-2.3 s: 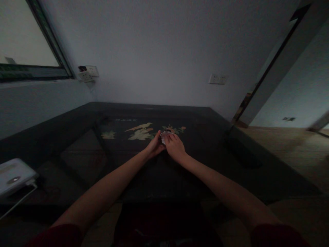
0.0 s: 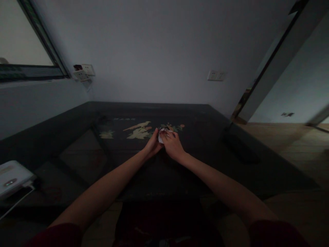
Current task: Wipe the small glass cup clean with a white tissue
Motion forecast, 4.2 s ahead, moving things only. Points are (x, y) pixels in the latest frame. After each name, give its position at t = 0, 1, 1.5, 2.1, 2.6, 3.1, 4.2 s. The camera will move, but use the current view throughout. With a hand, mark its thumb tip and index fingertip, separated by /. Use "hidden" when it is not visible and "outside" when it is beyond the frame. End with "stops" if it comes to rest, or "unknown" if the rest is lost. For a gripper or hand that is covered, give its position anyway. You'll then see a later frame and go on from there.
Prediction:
small clear glass cup: (163, 135) (160, 129) (161, 132) (159, 130) (163, 134) (167, 137) (168, 134)
white tissue: (162, 137) (180, 127) (177, 135) (172, 132) (171, 133) (169, 133) (159, 130)
left hand: (158, 130)/(167, 130) (153, 123)/(162, 127) stops
right hand: (165, 141)/(159, 134) (178, 128)/(178, 124) (173, 136)/(174, 130) (171, 141)/(171, 134) (179, 125)/(178, 125) (172, 137)/(167, 130) (174, 128)/(171, 128)

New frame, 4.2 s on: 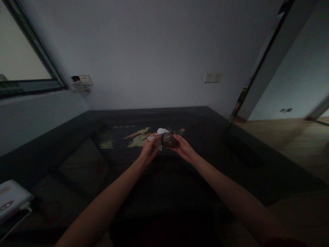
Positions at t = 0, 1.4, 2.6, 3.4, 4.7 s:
small clear glass cup: (169, 141) (168, 145) (163, 144) (163, 146) (169, 148)
white tissue: (159, 137) (163, 141) (158, 139) (160, 140) (168, 144)
left hand: (160, 136)/(157, 134) (162, 138)/(166, 134) (156, 135)/(162, 135) (155, 135)/(161, 137) (166, 142)/(172, 138)
right hand: (174, 135)/(171, 134) (172, 140)/(169, 139) (168, 143)/(165, 141) (163, 151)/(164, 141) (169, 143)/(167, 144)

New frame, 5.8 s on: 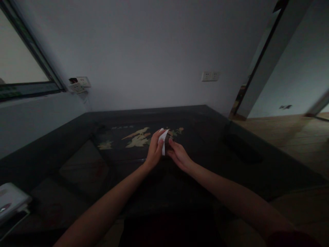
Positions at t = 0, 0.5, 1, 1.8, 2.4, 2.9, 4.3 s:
left hand: (162, 140)/(165, 131) (157, 136)/(161, 133) (161, 138)/(165, 133) (167, 143)/(171, 136) (156, 135)/(163, 136) (163, 140)/(167, 133) (154, 135)/(161, 135)

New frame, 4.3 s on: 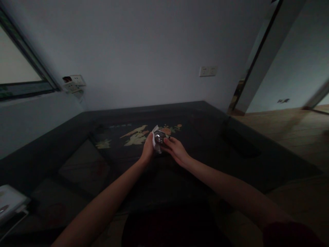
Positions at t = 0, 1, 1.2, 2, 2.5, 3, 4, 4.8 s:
white tissue: (155, 138) (156, 138) (155, 138) (155, 136) (160, 140) (154, 136) (154, 136) (162, 140)
left hand: (152, 132)/(158, 133) (155, 132)/(158, 130) (152, 132)/(158, 134) (153, 131)/(159, 132) (158, 137)/(162, 131) (152, 132)/(158, 131) (152, 132)/(158, 130) (162, 138)/(166, 133)

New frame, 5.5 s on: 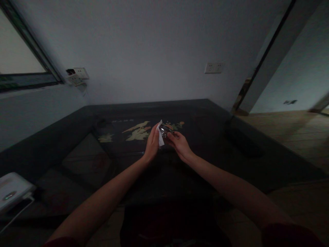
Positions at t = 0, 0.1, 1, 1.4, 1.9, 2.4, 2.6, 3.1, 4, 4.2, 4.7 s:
left hand: (158, 129)/(160, 124) (163, 133)/(165, 124) (153, 127)/(160, 126) (164, 135)/(169, 126) (156, 129)/(162, 128) (165, 135)/(169, 126) (159, 129)/(163, 125) (157, 130)/(161, 125) (154, 128)/(160, 126) (163, 133)/(165, 126) (156, 127)/(162, 127)

